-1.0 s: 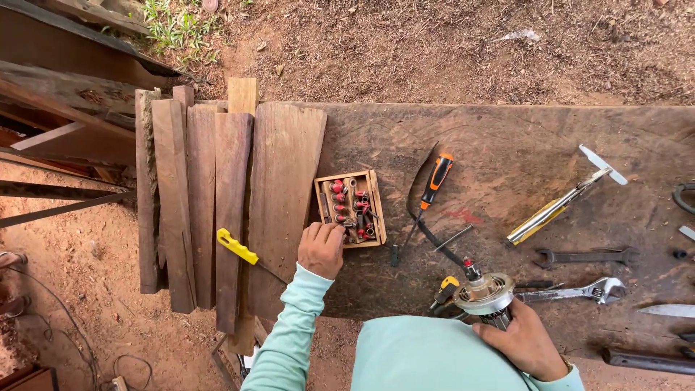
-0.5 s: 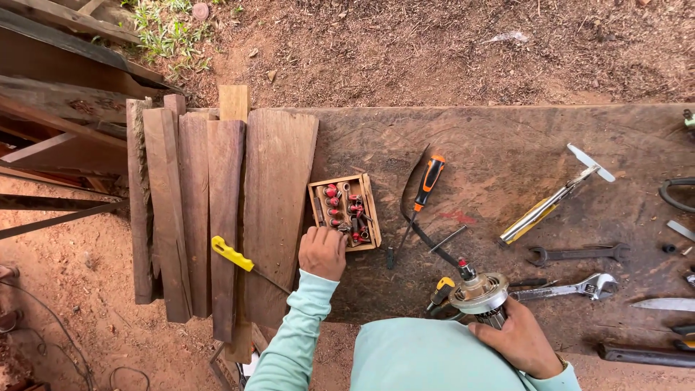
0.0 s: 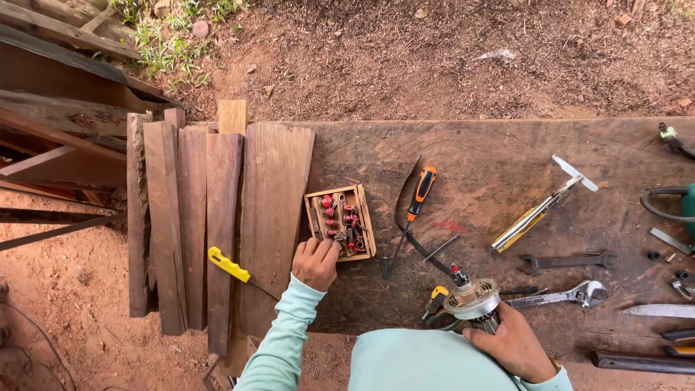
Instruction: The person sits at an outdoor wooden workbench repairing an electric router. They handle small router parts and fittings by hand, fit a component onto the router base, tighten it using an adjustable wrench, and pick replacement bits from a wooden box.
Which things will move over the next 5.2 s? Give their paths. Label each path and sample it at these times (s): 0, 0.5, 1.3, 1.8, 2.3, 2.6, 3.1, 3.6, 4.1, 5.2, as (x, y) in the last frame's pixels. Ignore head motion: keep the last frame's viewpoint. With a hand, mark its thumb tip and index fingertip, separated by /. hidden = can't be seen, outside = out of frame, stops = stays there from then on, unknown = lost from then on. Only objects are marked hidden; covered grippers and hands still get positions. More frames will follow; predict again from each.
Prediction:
small dark metal router bit: hidden hidden hidden hidden hidden hidden hidden hidden (337, 218) (347, 242)
left hand: (332, 250)/(335, 242) (329, 254)/(334, 243) (347, 212)/(349, 203) (354, 220)/(363, 206) (352, 226)/(362, 215) (339, 220)/(349, 211) (359, 218)/(346, 222) (356, 217)/(347, 218) (344, 223)/(340, 219) (348, 249)/(346, 238)

